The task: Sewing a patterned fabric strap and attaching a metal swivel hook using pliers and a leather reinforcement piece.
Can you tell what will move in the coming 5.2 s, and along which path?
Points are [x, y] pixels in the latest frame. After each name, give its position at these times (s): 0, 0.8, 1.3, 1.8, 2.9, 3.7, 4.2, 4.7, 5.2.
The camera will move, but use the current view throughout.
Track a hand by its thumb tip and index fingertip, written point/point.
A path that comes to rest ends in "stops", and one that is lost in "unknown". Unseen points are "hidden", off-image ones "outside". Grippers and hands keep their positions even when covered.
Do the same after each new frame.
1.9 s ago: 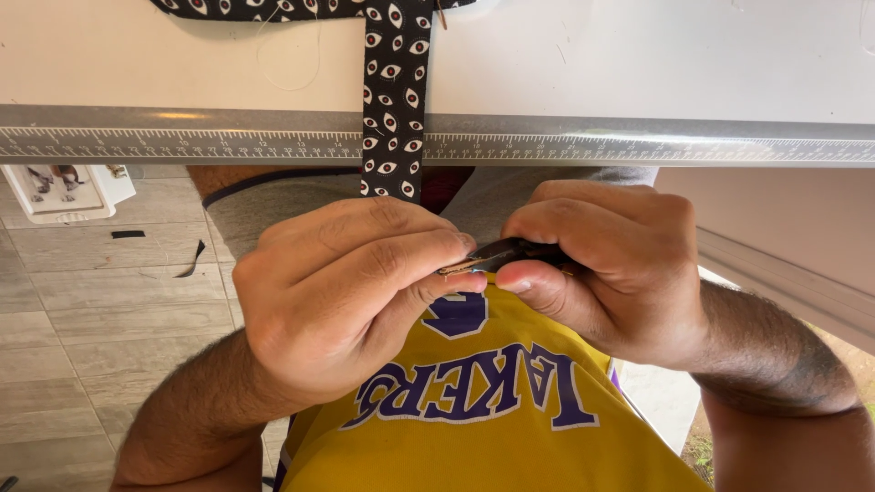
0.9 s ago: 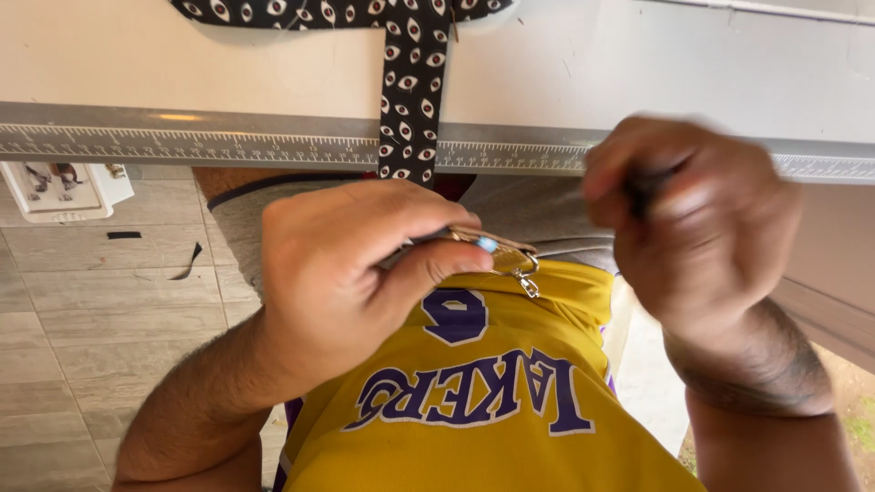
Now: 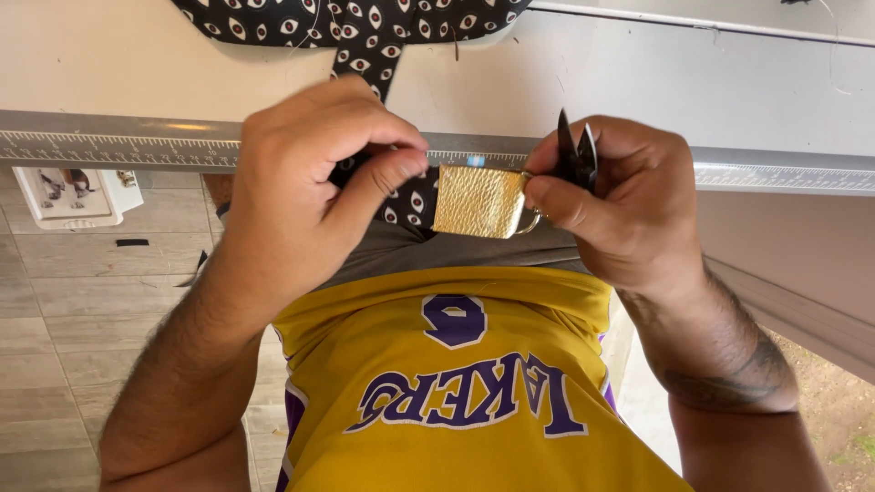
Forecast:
black eye-patterned strap with gold leather tab and swivel hook: [403, 194] [445, 191] [461, 162] [458, 171] [471, 162] [479, 166] [459, 148] [405, 84] [475, 27]
black thread snips: [576, 157] [580, 172] [560, 258] [549, 263] [546, 241] [544, 235] [557, 224] [540, 218] [551, 171]
left hand: [430, 150]/[428, 157] [441, 135]/[434, 75] [459, 241]/[452, 252] [488, 273]/[420, 122] [512, 248]/[488, 218] [525, 256]/[494, 219] [503, 200]/[480, 168] outside [394, 165]/[393, 85]
right hand: [524, 185]/[534, 168] [517, 175]/[537, 156] [519, 280]/[514, 249] [488, 269]/[510, 236] [544, 267]/[534, 222] [538, 260]/[533, 213] [525, 247]/[531, 215] [499, 221]/[507, 215] [510, 193]/[505, 193]

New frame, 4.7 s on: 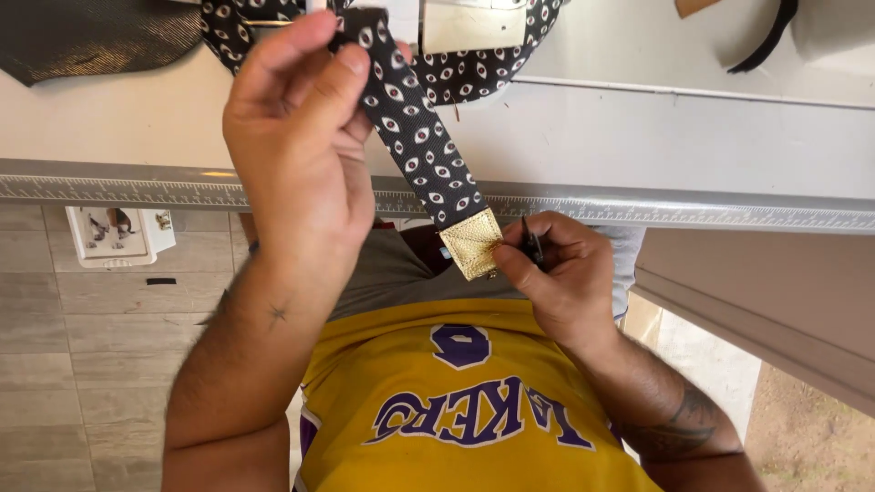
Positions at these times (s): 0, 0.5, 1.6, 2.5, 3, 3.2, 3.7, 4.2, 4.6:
black eye-patterned strap with gold leather tab and swivel hook: [417, 137] [471, 95] [416, 138] [419, 138] [419, 142] [419, 143] [417, 142] [423, 137] [423, 136]
black thread snips: [532, 246] [536, 204] [524, 220] [527, 218] [518, 218] [525, 220] [521, 219] stops
left hand: [359, 59]/[319, 23] [407, 196]/[408, 137] [465, 225]/[434, 191] [469, 220]/[441, 194] [471, 221]/[449, 194] [469, 222]/[448, 191] stops
right hand: [497, 248]/[504, 243] [503, 222]/[499, 222] [514, 243]/[532, 196] [516, 238]/[536, 193] [500, 241]/[524, 196] [503, 235]/[533, 203] [504, 240]/[529, 201] [493, 234]/[525, 200] [494, 240]/[525, 202]

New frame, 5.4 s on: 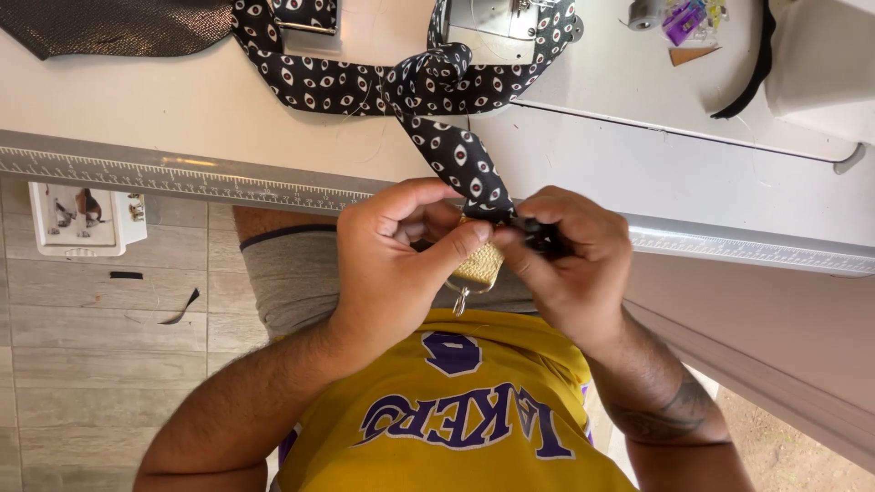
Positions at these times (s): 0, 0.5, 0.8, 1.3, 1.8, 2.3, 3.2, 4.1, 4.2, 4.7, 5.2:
black eye-patterned strap with gold leather tab and swivel hook: [453, 152] [441, 150] [436, 153] [415, 134] [449, 127] [448, 128] [448, 126] [451, 128] [446, 127] [334, 90] [337, 119]
black thread snips: [540, 235] [548, 228] [529, 232] [523, 232] [521, 235] [521, 237] [522, 237] [514, 238] [519, 244] [625, 153] [625, 153]
left hand: [489, 230]/[470, 194] [474, 221]/[452, 193] [470, 223]/[447, 196] [444, 210]/[420, 194] [460, 221]/[478, 182] [461, 217]/[480, 182] [464, 220]/[481, 186] [465, 222]/[484, 190] [461, 220]/[478, 187] [297, 220]/[351, 149] [363, 202]/[389, 152]
right hand: [494, 236]/[515, 224] [522, 220]/[521, 226] [489, 223]/[499, 225] [500, 256]/[505, 209] [503, 250]/[512, 215] [506, 249]/[520, 221] [504, 246]/[521, 220] [491, 244]/[515, 229] [501, 249]/[524, 234] [606, 142]/[619, 115] [572, 63]/[567, 52]

